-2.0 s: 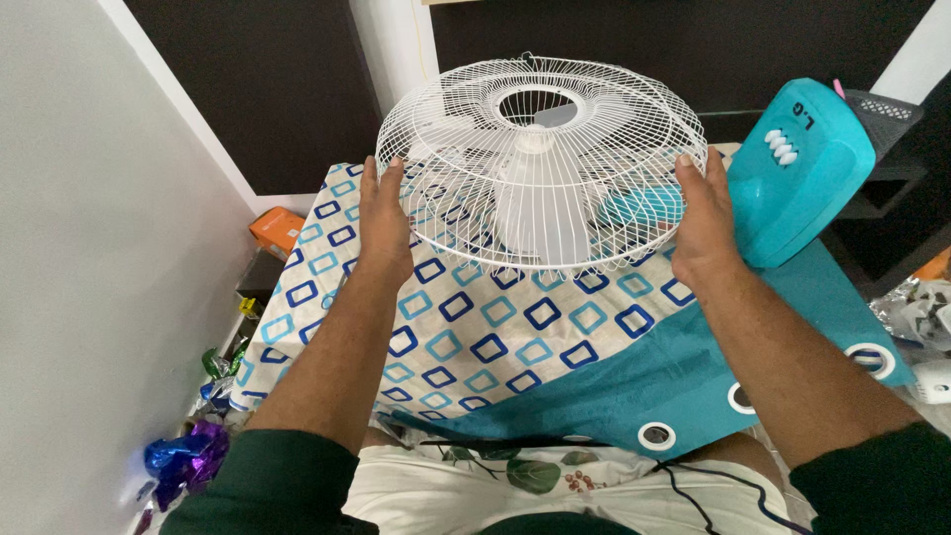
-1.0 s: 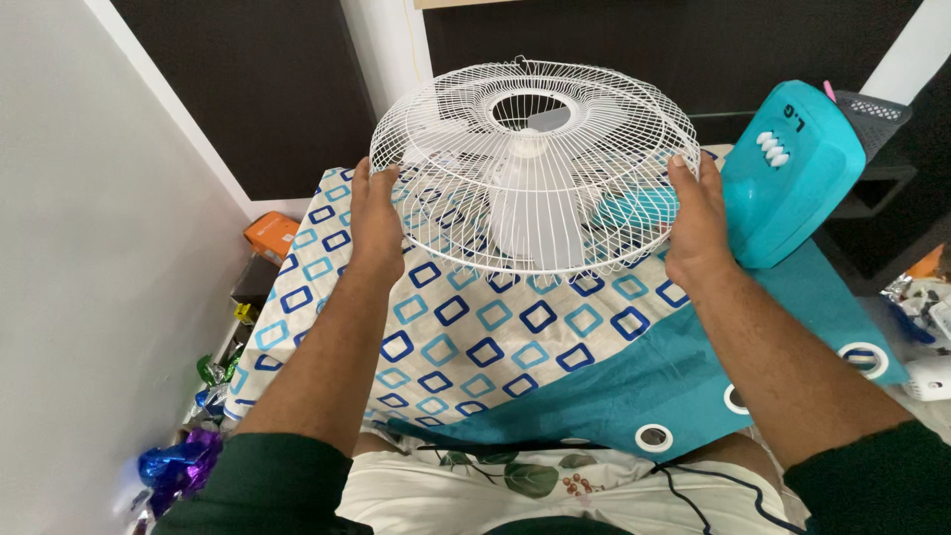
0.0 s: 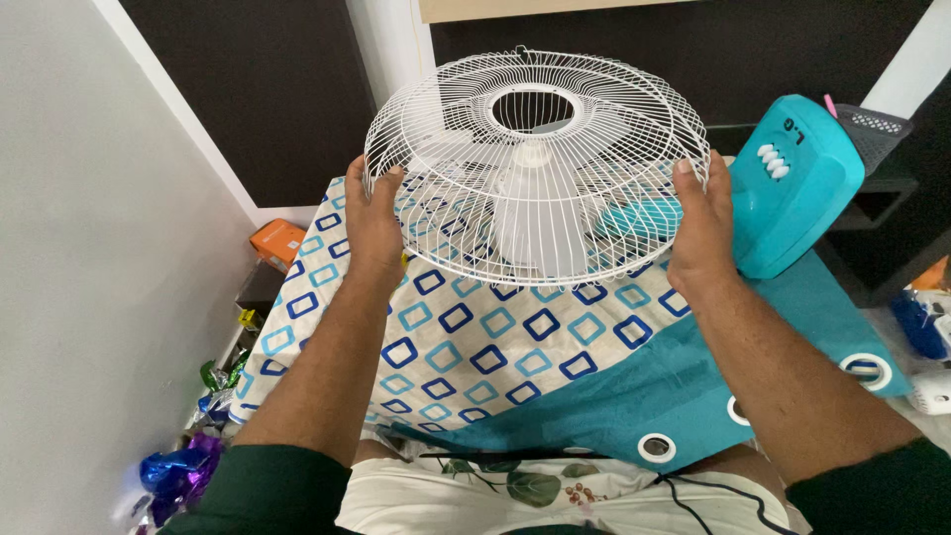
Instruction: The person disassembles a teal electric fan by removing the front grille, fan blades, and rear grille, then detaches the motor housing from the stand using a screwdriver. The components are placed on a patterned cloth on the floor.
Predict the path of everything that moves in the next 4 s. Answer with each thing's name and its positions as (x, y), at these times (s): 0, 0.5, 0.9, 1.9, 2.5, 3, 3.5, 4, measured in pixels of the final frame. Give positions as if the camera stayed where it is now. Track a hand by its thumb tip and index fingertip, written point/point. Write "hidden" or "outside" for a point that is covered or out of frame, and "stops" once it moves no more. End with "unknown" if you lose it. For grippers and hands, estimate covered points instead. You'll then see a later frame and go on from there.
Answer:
white wire front grille: (535, 152) (533, 145) (513, 124) (87, 110) (225, 171) (241, 241) (268, 243) (326, 228)
left hand: (394, 174)/(377, 157) (386, 172)/(369, 149) (335, 176)/(329, 150) outside (214, 278)/(168, 296) (291, 311)/(280, 314) (288, 330)/(291, 330) (335, 311)/(337, 308)
right hand: (683, 169)/(700, 153) (680, 166)/(704, 142) (669, 157)/(707, 115) (429, 260)/(430, 179) (436, 365)/(429, 351) (433, 345)/(412, 318) (430, 314)/(399, 295) (441, 304)/(439, 293)

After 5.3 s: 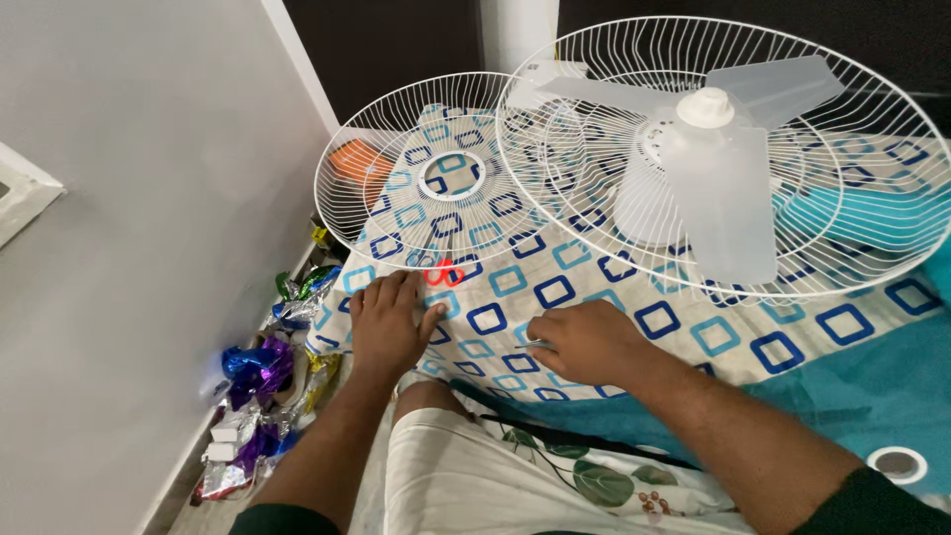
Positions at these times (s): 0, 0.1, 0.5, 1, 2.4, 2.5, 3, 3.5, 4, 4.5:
red-handled scissors: (444, 267) (444, 267) (444, 267) (458, 300) (939, 353) (943, 356) outside outside stops
small blue-handled scissors: (421, 260) (421, 260) (420, 276) (420, 295) hidden hidden hidden (906, 337) hidden hidden
yellow screwdriver: (539, 343) (518, 346) hidden hidden hidden hidden hidden hidden hidden hidden
left hand: (443, 309)/(417, 275) (445, 306)/(414, 274) (447, 311)/(418, 272) (424, 321)/(428, 307) (867, 344)/(876, 351) (871, 348)/(883, 356) (885, 343)/(905, 349) (862, 360)/(863, 344) (874, 404)/(866, 389) (820, 369)/(828, 366)
right hand: (532, 354)/(536, 341) (515, 359)/(515, 344) (465, 348)/(453, 298) (488, 335)/(472, 315) (935, 403)/(915, 386) (932, 422)/(921, 390) outside (942, 378)/outside (917, 325)/(938, 319) outside

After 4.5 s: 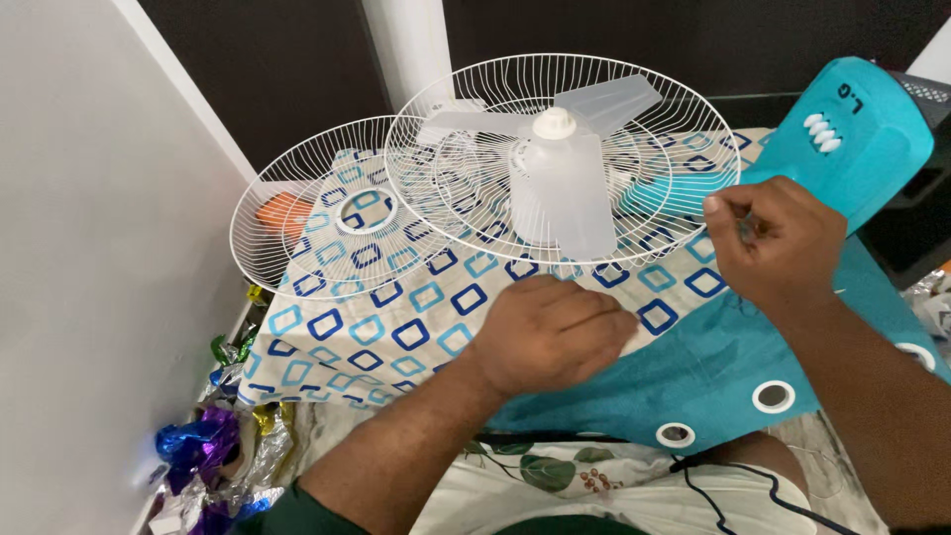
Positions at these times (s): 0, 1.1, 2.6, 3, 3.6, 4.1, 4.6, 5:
round white blade cap: (554, 123) (554, 123) (554, 123) (554, 123) (554, 123) (554, 123) (574, 147) (573, 149)
fan head with white rear grille: (560, 160) (552, 165) (578, 149) (578, 161) (572, 170) (574, 159) stops
yellow screwdriver: hidden (685, 267) (667, 291) (674, 298) (728, 266) (679, 263) stops
left hand: (624, 331)/(625, 327) (437, 209)/(441, 202) (480, 275)/(447, 210) (482, 282)/(447, 221) (474, 285)/(438, 250) (478, 278)/(434, 237) (546, 175)/(527, 181) (540, 164)/(550, 187)
right hand: (709, 196)/(719, 207) (685, 185)/(676, 204) (677, 247)/(708, 217) (685, 247)/(700, 239) (702, 272)/(751, 240) (715, 236)/(740, 213) (557, 179)/(601, 172) (557, 170)/(599, 179)

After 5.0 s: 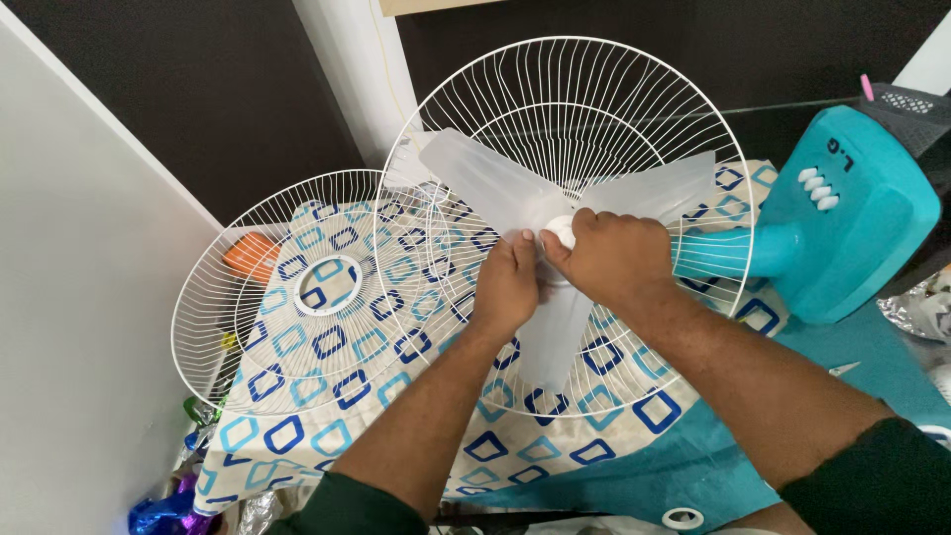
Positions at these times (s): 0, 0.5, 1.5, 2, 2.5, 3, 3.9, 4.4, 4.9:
translucent three-blade fan propeller: (562, 232) (558, 234) (554, 240) (548, 246) (553, 245) (559, 255) (549, 245) (546, 239) (542, 237)
round white blade cap: (563, 232) (558, 233) (558, 240) (547, 252) (553, 252) (562, 261) (547, 245) (540, 237) (534, 236)
left hand: (525, 231)/(538, 252) (525, 228)/(539, 256) (551, 296)/(540, 285) (516, 297)/(498, 228) (522, 296)/(496, 235) (538, 299)/(508, 254) (550, 287)/(519, 226) (549, 282)/(526, 239) (550, 286)/(526, 244)
right hand: (544, 239)/(593, 244) (550, 253)/(587, 234) (549, 250)/(597, 244) (595, 258)/(553, 239) (576, 253)/(554, 227) (566, 269)/(567, 222) (556, 258)/(579, 229) (549, 255)/(568, 218) (555, 254)/(568, 221)

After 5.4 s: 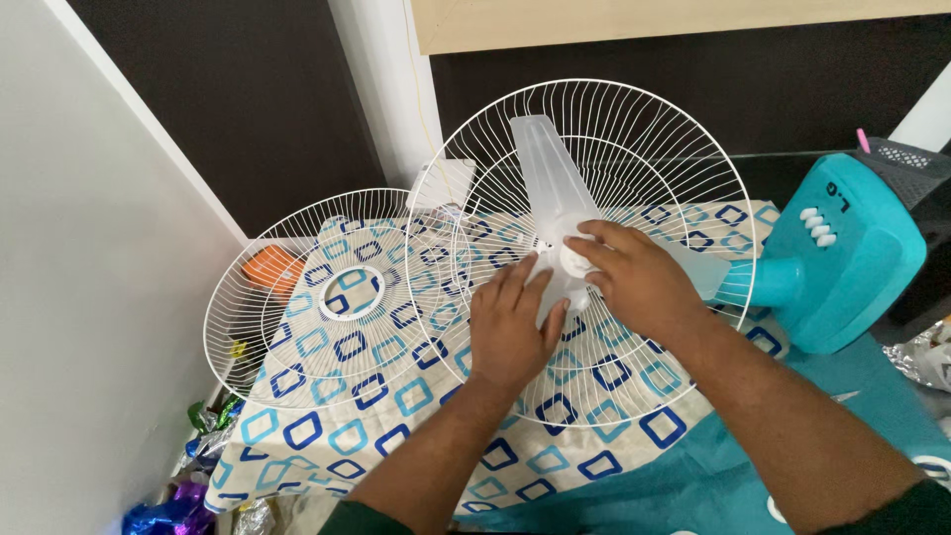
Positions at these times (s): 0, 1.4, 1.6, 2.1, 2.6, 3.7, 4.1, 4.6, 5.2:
round white blade cap: (578, 257) (578, 263) (578, 261) (587, 262) (574, 286) hidden hidden (361, 368) (361, 368)
left hand: (563, 304)/(546, 268) (566, 304)/(549, 224) (566, 304)/(547, 224) (568, 303)/(548, 222) (554, 286)/(534, 260) (392, 356)/(365, 377) (399, 299)/(384, 300) (568, 263)/(548, 261) (578, 265)/(563, 270)
right hand: (589, 278)/(574, 237) (579, 288)/(574, 247) (577, 290)/(600, 253) (580, 286)/(597, 246) (568, 319)/(582, 253) (600, 318)/(607, 275) (613, 291)/(635, 243) (587, 267)/(615, 237) (592, 268)/(610, 243)

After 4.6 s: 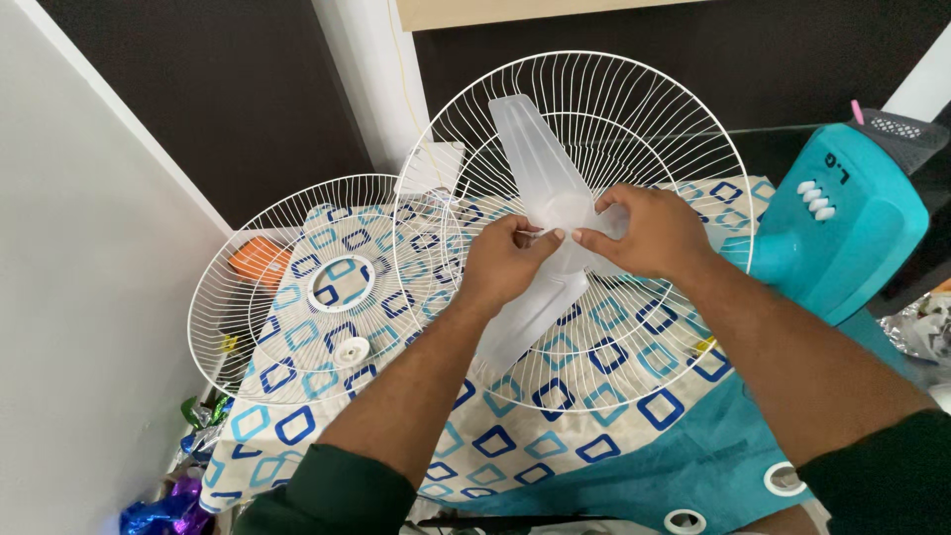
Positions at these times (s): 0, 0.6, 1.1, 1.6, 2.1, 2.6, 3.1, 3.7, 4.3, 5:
translucent three-blade fan propeller: (569, 232) (569, 229) (569, 226) (569, 221) (535, 235) (469, 286) (341, 288) (320, 259) (334, 283) (331, 290)
left hand: (560, 239)/(540, 238) (571, 241)/(556, 247) (572, 240)/(551, 244) (574, 231)/(561, 237) (529, 238)/(527, 241) (437, 359)/(447, 353) (287, 377)/(310, 386) (307, 306)/(320, 307) (340, 297)/(315, 286) (414, 294)/(396, 266)
right hand: (579, 243)/(608, 212) (585, 245)/(603, 219) (584, 243)/(604, 223) (586, 232)/(606, 207) (561, 225)/(597, 195) (525, 264)/(563, 257) (519, 272)/(543, 247) (557, 340)/(566, 295) (558, 341)/(567, 297) (556, 267)/(573, 222)

